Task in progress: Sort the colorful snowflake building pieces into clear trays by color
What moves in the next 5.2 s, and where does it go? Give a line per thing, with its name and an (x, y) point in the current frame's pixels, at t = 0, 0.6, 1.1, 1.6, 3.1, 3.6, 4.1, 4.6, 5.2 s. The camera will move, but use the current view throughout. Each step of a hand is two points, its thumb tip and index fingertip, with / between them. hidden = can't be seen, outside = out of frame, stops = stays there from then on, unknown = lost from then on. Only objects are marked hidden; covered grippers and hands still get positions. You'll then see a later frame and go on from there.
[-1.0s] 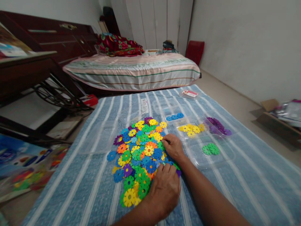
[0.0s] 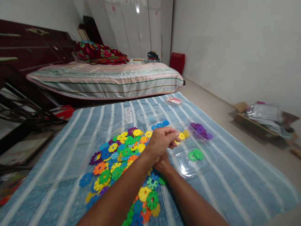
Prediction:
green snowflake piece: hidden outside (128, 216) (181, 175) hidden hidden hidden hidden hidden
green snowflake piece: (152, 200) (152, 200) (152, 200) hidden (185, 175) hidden hidden hidden hidden
green snowflake piece: hidden hidden hidden hidden (129, 217) (129, 217) (129, 217) (131, 225) (126, 225)
left hand: (179, 133)/(180, 135) outside outside (168, 190)/(168, 183) (175, 188)/(178, 178) (125, 202)/(128, 203) (127, 217)/(131, 212) (128, 220)/(129, 222) (130, 225)/outside

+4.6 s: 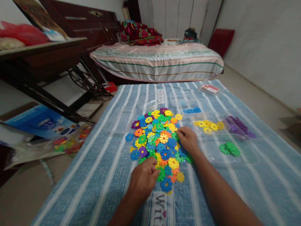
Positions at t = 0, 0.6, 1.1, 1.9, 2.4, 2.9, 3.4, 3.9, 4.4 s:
green snowflake piece: (160, 174) (158, 172) (228, 158) hidden hidden hidden hidden hidden hidden
light blue snowflake piece: (168, 170) (168, 170) (167, 171) (166, 171) (162, 166) (170, 124) (176, 96) (177, 99) (177, 99)
left hand: (157, 170)/(157, 172) (159, 173)/(155, 177) (202, 155)/(203, 153) (165, 172)/(166, 177) (164, 167)/(165, 175) (163, 139)/(164, 136) (171, 104)/(171, 105) (160, 147)/(160, 150) (164, 156)/(165, 150)

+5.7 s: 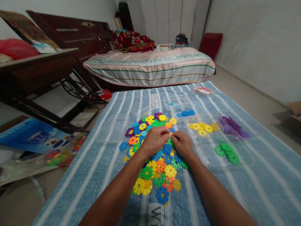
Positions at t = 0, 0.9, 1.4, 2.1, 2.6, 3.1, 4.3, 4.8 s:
yellow snowflake piece: (170, 171) (170, 171) (170, 171) (175, 175) (175, 169) (175, 150) hidden hidden
left hand: (170, 135)/(171, 137) (172, 182)/(171, 172) (170, 182)/(173, 162) (173, 182)/(174, 176) (171, 173)/(174, 174) (172, 155)/(173, 159) (172, 179)/(169, 175) (173, 175)/(173, 176)

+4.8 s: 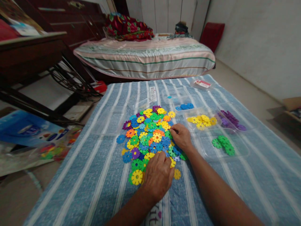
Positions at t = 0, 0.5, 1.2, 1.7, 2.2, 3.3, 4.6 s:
yellow snowflake piece: (172, 163) (170, 160) (173, 148) hidden hidden hidden hidden
orange snowflake piece: hidden hidden hidden hidden hidden (170, 165) (169, 175)
left hand: (171, 167)/(170, 167) (169, 164)/(170, 168) (174, 147)/(173, 154) (185, 149)/(187, 153) (176, 175)/(178, 175) (187, 133)/(187, 133) (169, 177)/(167, 173)

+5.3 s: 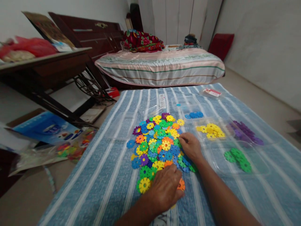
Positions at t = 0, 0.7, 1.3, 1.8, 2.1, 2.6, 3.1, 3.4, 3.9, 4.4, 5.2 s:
orange snowflake piece: (181, 185) (165, 135) (155, 107) (156, 112) (156, 112) (156, 112) (156, 112) (156, 112) (156, 112) (156, 112) hidden
orange snowflake piece: hidden (170, 167) (170, 167) (170, 167) (170, 165) (162, 131) (157, 109) (157, 109) (157, 109) (157, 109) hidden
orange snowflake piece: hidden (174, 187) (174, 187) (174, 187) (174, 187) (174, 187) (174, 187) (174, 187) (175, 186) (176, 185) (157, 109)
left hand: (181, 194)/(180, 182) (168, 153)/(165, 157) (163, 148)/(162, 149) (167, 172)/(169, 170) (171, 168)/(169, 171) (152, 115)/(150, 113) (168, 172)/(167, 176) (176, 191)/(173, 185) (175, 193)/(179, 184) (174, 190)/(174, 189) (150, 118)/(149, 118)

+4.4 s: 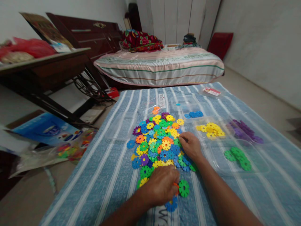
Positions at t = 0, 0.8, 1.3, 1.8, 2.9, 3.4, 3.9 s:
orange snowflake piece: (176, 185) (157, 109) stops
yellow snowflake piece: hidden (161, 166) (161, 166) (159, 165) (214, 126) stops
left hand: (175, 190)/(174, 189) (150, 118)/(148, 118) (158, 161)/(155, 165) (158, 169)/(159, 163) (182, 139)/(182, 140) (162, 176)/(163, 174) (158, 183)/(156, 183)

